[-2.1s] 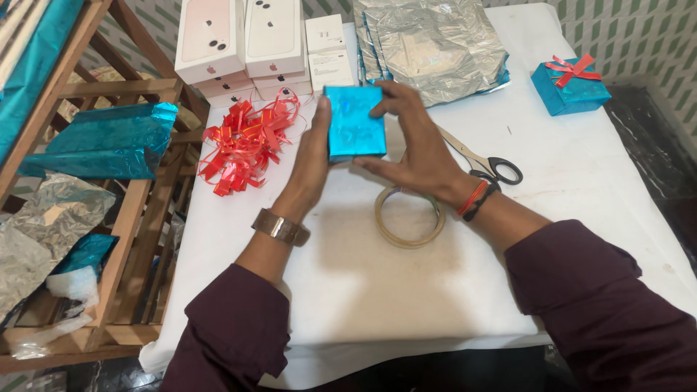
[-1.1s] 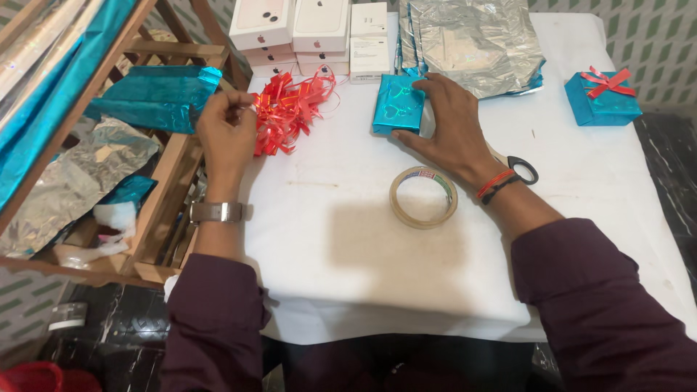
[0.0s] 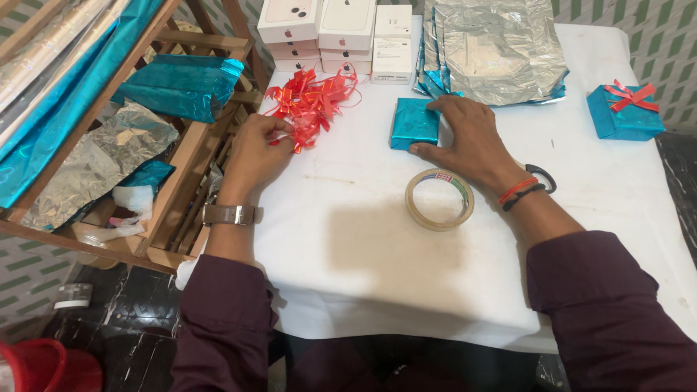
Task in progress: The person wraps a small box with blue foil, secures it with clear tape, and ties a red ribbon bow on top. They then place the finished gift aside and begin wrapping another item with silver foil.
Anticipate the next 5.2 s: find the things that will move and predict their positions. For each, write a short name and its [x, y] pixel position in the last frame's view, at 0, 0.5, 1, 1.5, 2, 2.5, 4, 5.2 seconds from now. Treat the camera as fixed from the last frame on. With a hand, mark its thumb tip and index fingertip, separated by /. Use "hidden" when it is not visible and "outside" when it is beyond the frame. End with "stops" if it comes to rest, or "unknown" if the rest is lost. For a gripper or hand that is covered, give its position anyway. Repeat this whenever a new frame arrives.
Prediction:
single red ribbon pull bow: hidden hidden hidden hidden [340, 134] [334, 133] [372, 125] [413, 80]
left hand: [289, 141]/[286, 132] [253, 107]/[258, 106] [261, 92]/[278, 107] [302, 128]/[299, 96] [334, 150]/[337, 112] [330, 138]/[335, 114] [371, 161]/[349, 114] [326, 122]/[319, 123]
right hand: [415, 154]/[431, 108] [416, 152]/[433, 105] [415, 153]/[433, 107] [403, 151]/[414, 116] [373, 194]/[360, 171] [369, 199]/[362, 174] [422, 116]/[400, 126] [467, 85]/[438, 92]

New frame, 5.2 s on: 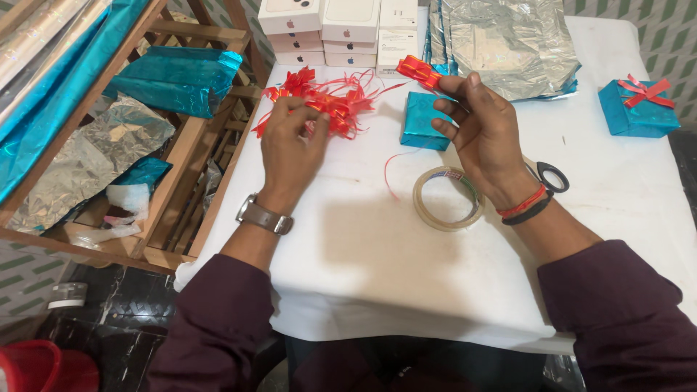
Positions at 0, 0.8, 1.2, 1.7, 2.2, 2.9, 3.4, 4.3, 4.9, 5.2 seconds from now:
single red ribbon pull bow: [419, 73] [425, 112] [413, 176] [524, 89] [565, 48] [448, 83] [420, 94] [426, 105] [428, 105] [427, 111]
left hand: [327, 118]/[320, 119] [372, 159]/[353, 110] [371, 154]/[362, 128] [350, 147]/[347, 140] [339, 144]/[336, 127] [448, 115]/[421, 74] [411, 105]/[416, 77] [431, 117]/[415, 80] [426, 112]/[414, 97] [422, 109]/[420, 105]
right hand: [478, 79]/[446, 86] [451, 97]/[450, 80] [424, 149]/[415, 140] [555, 62]/[555, 57] [606, 35]/[607, 18] [467, 91]/[473, 74] [434, 130]/[434, 119] [434, 128]/[442, 97] [443, 120]/[438, 106] [441, 123]/[440, 110]

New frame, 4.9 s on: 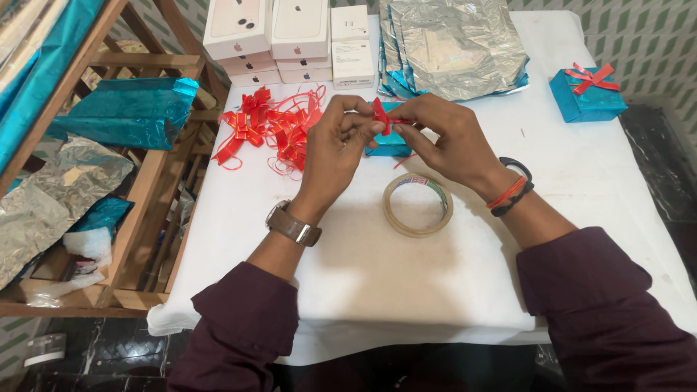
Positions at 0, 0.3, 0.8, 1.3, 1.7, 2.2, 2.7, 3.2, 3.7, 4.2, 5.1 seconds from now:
single red ribbon pull bow: [381, 117] [381, 122] [374, 111] [362, 105] [370, 108] [389, 93] [408, 97] [379, 117] [400, 101] [425, 75] [364, 110]
left hand: [380, 123]/[368, 110] [376, 121]/[374, 117] [359, 104]/[355, 106] [322, 89]/[318, 95] [328, 103]/[319, 106] [400, 134]/[380, 102] [376, 119]/[372, 106] [384, 125]/[380, 110] [374, 119]/[372, 111] [353, 103]/[354, 100] [372, 119]/[369, 112]
right hand: [397, 130]/[391, 117] [396, 133]/[393, 121] [403, 121]/[399, 114] [407, 122]/[404, 119] [412, 114]/[412, 122] [425, 98]/[414, 95] [435, 91]/[431, 83] [412, 111]/[409, 104] [434, 93]/[431, 86] [453, 76]/[442, 77] [415, 117]/[413, 108]

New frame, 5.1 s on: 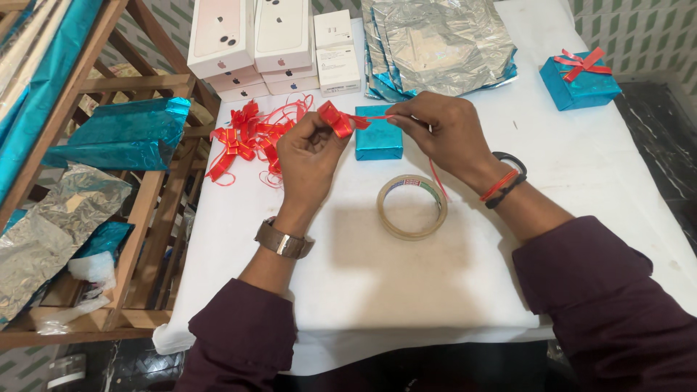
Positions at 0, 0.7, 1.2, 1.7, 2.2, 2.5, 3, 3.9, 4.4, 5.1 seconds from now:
single red ribbon pull bow: [341, 120] [334, 110] [328, 110] [326, 112] [373, 124] [371, 125] [365, 125] [366, 129] stops
left hand: [349, 128]/[347, 121] [333, 119]/[334, 110] [323, 115]/[328, 108] [316, 113]/[323, 113] [364, 138]/[365, 133] [359, 134]/[358, 128] [355, 134]/[354, 127] [355, 136]/[354, 130] [356, 142]/[358, 131] [356, 142]/[358, 132]
right hand: [394, 122]/[391, 113] [367, 168]/[363, 160] [364, 181]/[359, 173] [354, 255]/[378, 218] [371, 145]/[379, 92] [374, 152]/[369, 99] [371, 150]/[367, 108] [375, 142]/[376, 121] [371, 148]/[368, 121] [372, 148]/[369, 121]

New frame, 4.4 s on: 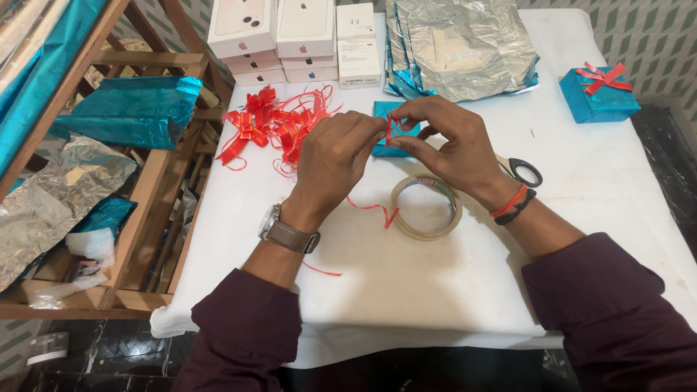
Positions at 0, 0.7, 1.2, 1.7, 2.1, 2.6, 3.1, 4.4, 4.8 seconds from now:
single red ribbon pull bow: [391, 128] [391, 128] [390, 124] [392, 127] [396, 131] [396, 135] [398, 137] [387, 136] [385, 114]
right hand: [393, 143]/[393, 115] [395, 144]/[395, 116] [395, 139]/[397, 114] [385, 161]/[391, 100] [388, 157]/[387, 112] [391, 151]/[390, 119] [396, 148]/[394, 124] [390, 158]/[391, 117] [397, 152]/[418, 77]

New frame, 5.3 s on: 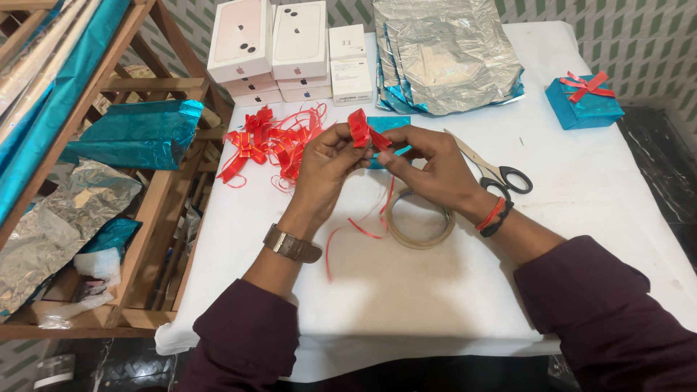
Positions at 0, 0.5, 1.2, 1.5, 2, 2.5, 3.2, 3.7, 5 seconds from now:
single red ribbon pull bow: [366, 132] [372, 133] [370, 130] [370, 133] [354, 124] [373, 144] [368, 148] [368, 152] [379, 168]
roll of clear tape: [419, 218] [419, 218] [419, 218] [419, 218] [419, 218] [419, 218] [419, 218] [408, 216] [393, 112]
left hand: [363, 143]/[366, 133] [360, 137]/[360, 121] [372, 146]/[371, 130] [365, 137]/[362, 122] [352, 130]/[345, 118] [370, 146]/[365, 138] [368, 152]/[352, 122] [370, 152]/[359, 129] [379, 144]/[351, 99]
right hand: [384, 160]/[379, 147] [393, 141]/[388, 129] [394, 137]/[395, 120] [402, 130]/[409, 105] [453, 90]/[398, 87] [494, 69]/[475, 47] [403, 181]/[395, 178] [396, 196]/[395, 188] [413, 115]/[414, 107]

